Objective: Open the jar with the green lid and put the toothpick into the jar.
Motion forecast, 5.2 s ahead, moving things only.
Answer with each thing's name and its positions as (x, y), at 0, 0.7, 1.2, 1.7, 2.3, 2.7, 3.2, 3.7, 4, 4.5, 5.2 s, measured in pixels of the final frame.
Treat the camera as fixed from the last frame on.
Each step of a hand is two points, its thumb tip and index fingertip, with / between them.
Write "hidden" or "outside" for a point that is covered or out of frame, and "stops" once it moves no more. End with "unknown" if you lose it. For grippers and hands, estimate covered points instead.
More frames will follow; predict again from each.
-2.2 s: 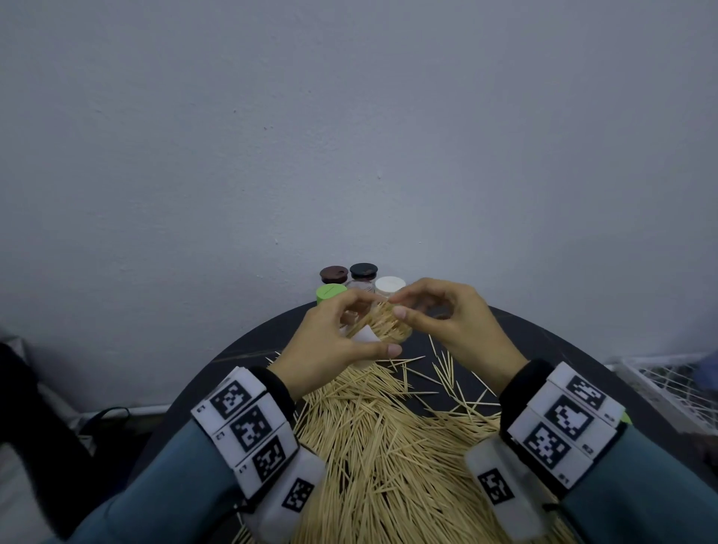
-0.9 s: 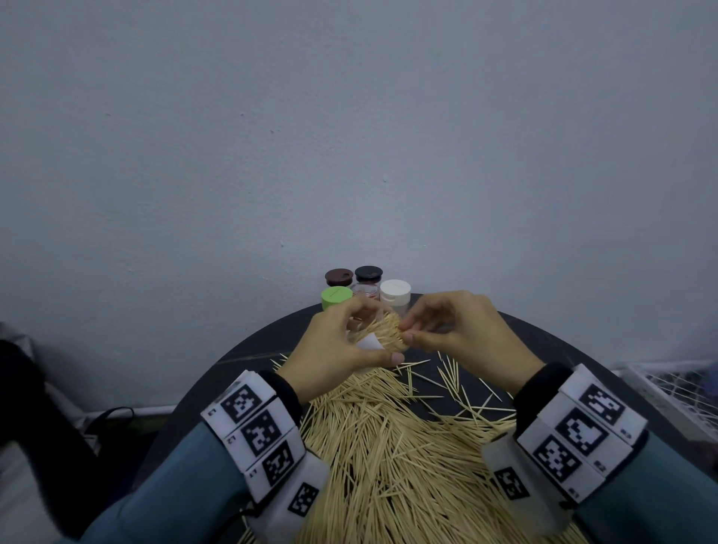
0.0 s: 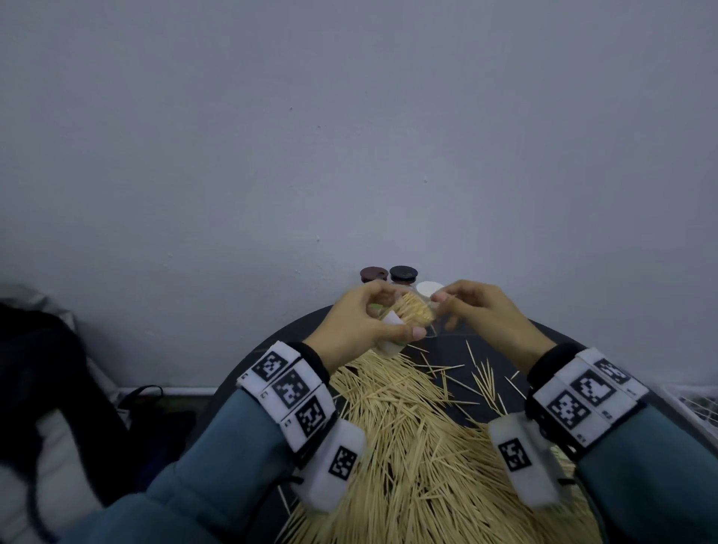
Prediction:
clear plastic toothpick jar with white label: (404, 321) (362, 299) (368, 301) (390, 320) (412, 339) (425, 360) (438, 370) (428, 358) (426, 355) (426, 354) (423, 347)
bunch of toothpicks: hidden hidden hidden (427, 358) (472, 331) (494, 307) (473, 301) (449, 317) (441, 322) (433, 330) hidden
left hand: (423, 332)/(412, 293) (377, 298)/(367, 266) (387, 300)/(374, 271) (412, 326)/(396, 288) (432, 355)/(422, 314) (451, 375)/(436, 334) (477, 381)/(460, 346) (453, 368)/(443, 321) (451, 363)/(443, 321) (452, 360)/(444, 316) (445, 366)/(439, 318)
right hand: (432, 295)/(428, 301) (360, 358)/(382, 344) (388, 358)/(394, 355) (417, 352)/(419, 374) (464, 318)/(455, 320) (489, 292)/(481, 293) (468, 285)/(457, 284) (444, 308)/(423, 303) (437, 314)/(417, 306) (441, 315)/(418, 318) (433, 320)/(418, 306)

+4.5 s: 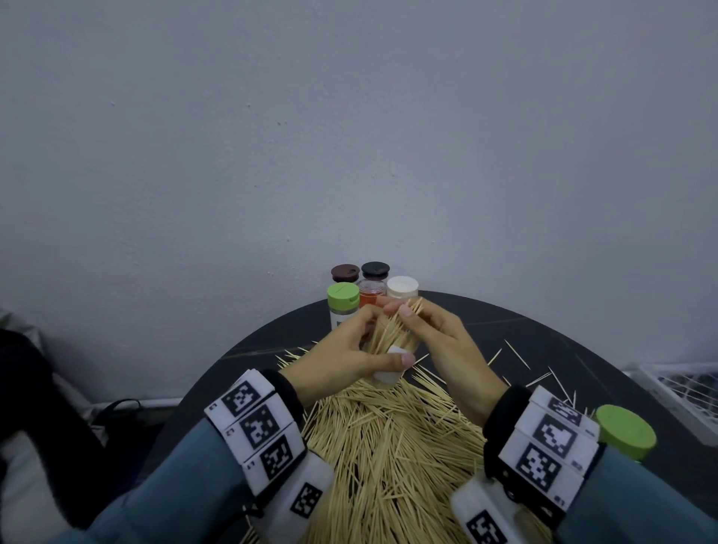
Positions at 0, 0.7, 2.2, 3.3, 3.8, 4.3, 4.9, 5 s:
clear plastic toothpick jar with white label: (388, 350) (385, 343) (377, 344) (360, 332) (360, 326) (363, 326) (375, 344) (377, 347)
bunch of toothpicks: hidden hidden hidden hidden hidden (406, 358) (433, 337) (436, 331)
left hand: (413, 354)/(407, 311) (407, 361)/(401, 312) (392, 376)/(392, 321) (373, 359)/(368, 310) (370, 352)/(363, 300) (378, 352)/(367, 299) (402, 363)/(391, 325) (405, 363)/(393, 325)
right hand: (402, 310)/(380, 314) (395, 315)/(381, 301) (393, 322)/(397, 324) (363, 402)/(389, 375) (371, 384)/(380, 371) (399, 355)/(394, 372) (420, 327)/(413, 340) (424, 322)/(419, 326)

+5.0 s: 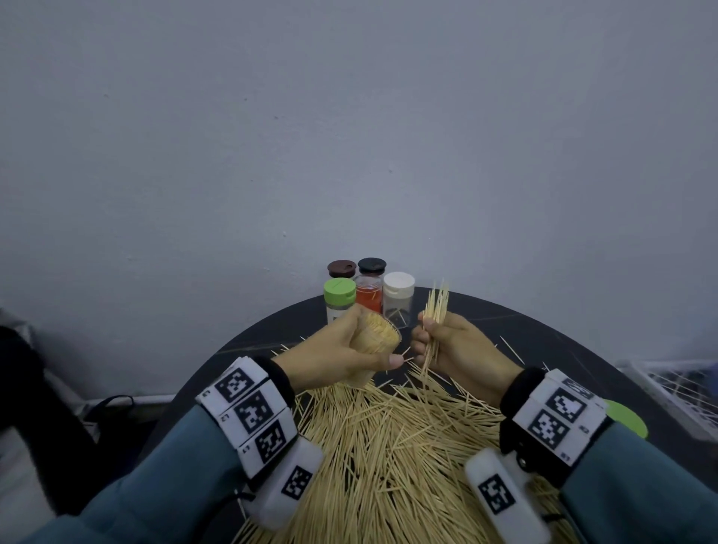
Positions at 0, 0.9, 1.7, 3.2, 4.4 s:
clear plastic toothpick jar with white label: (374, 341) (389, 352) (388, 349) (385, 344) (381, 336)
bunch of toothpicks: (433, 325) (418, 308) (406, 316) hidden hidden
left hand: (402, 357)/(390, 319) (411, 369)/(401, 320) (409, 367)/(403, 311) (402, 363)/(397, 313) (394, 362)/(390, 308)
right hand: (420, 316)/(416, 320) (409, 299)/(382, 290) (404, 290)/(376, 301) (408, 328)/(406, 323) (410, 368)/(403, 389)

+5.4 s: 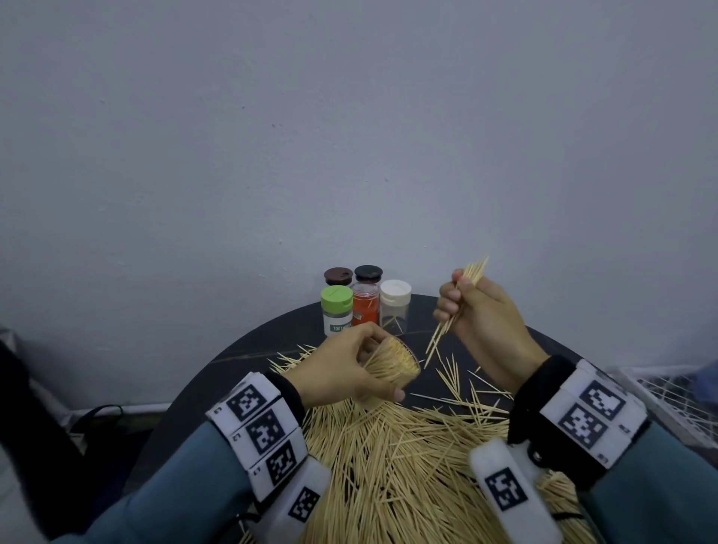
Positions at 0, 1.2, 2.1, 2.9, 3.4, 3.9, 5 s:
clear plastic toothpick jar with white label: (388, 369) (400, 374) (385, 359) (369, 345) (375, 351) (368, 350) (480, 338)
bunch of toothpicks: (457, 307) (418, 343) (390, 326) (370, 317) hidden hidden hidden
left hand: (404, 390)/(400, 340) (417, 393)/(410, 347) (404, 356)/(396, 327) (395, 344)/(378, 314) (388, 359)/(387, 329) (386, 351)/(381, 319) (503, 348)/(489, 307)
right hand: (456, 274)/(451, 276) (419, 297)/(382, 313) (400, 305)/(382, 288) (392, 318)/(375, 292) (381, 335)/(369, 294) (377, 342)/(366, 302) (512, 354)/(500, 330)

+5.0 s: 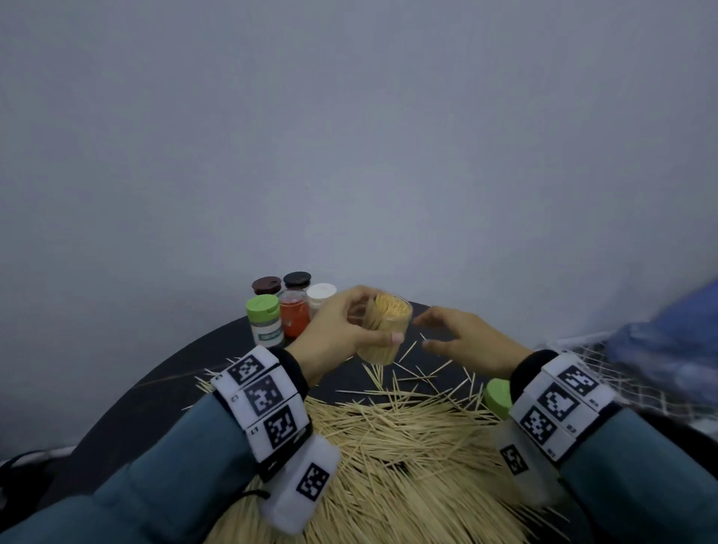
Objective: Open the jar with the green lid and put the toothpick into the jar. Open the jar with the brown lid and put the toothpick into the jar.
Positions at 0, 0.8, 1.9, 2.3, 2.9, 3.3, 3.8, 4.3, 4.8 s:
clear plastic toothpick jar with white label: (384, 329) (425, 347) (332, 349) (336, 345) (244, 341) (200, 345) (201, 342) (200, 347) hidden
green jar lid: (498, 397) (486, 375) (346, 323) (350, 323) (254, 311) (199, 315) (199, 315) (196, 319) (191, 320)
left hand: (401, 336)/(392, 300) (444, 354)/(429, 312) (350, 345)/(346, 317) (358, 344)/(347, 309) (262, 338)/(237, 305) (215, 336)/(188, 310) (216, 334)/(184, 315) (210, 337)/(180, 310) (276, 272)/(262, 257)
right hand: (419, 341)/(411, 320) (467, 366)/(458, 349) (336, 303)/(328, 303) (337, 305)/(335, 308) (332, 401)/(331, 372) (334, 416)/(329, 380) (333, 415)/(330, 380) (334, 416)/(329, 380) (333, 410)/(329, 377)

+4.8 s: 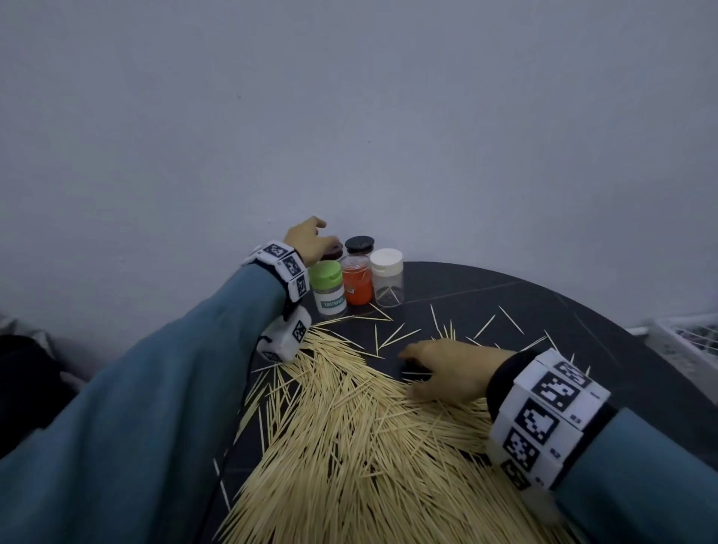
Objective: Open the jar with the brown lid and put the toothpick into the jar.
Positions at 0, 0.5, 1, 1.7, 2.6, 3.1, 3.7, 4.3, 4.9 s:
clear empty jar for brown lid: (329, 252) (328, 243) (326, 233) (370, 330) (383, 332) (374, 318) (392, 322) (456, 311) (535, 341)
brown jar lid: (333, 249) (340, 247) (323, 204) (369, 279) (383, 315) (397, 296) (411, 309) (593, 328) (646, 384)
left hand: (337, 237)/(322, 221) (340, 252)/(337, 242) (338, 213)/(321, 191) (410, 287)/(383, 254) (418, 348)/(398, 287) (410, 334)/(393, 291) (404, 351)/(400, 301) (476, 323)/(466, 273) (559, 352)/(542, 294)
right hand: (400, 388)/(394, 350) (402, 383)/(396, 356) (402, 390)/(394, 363) (401, 353)/(389, 337) (361, 329)/(378, 313) (376, 307)/(387, 291) (400, 318)/(386, 285) (591, 363)/(562, 315) (619, 427)/(612, 384)

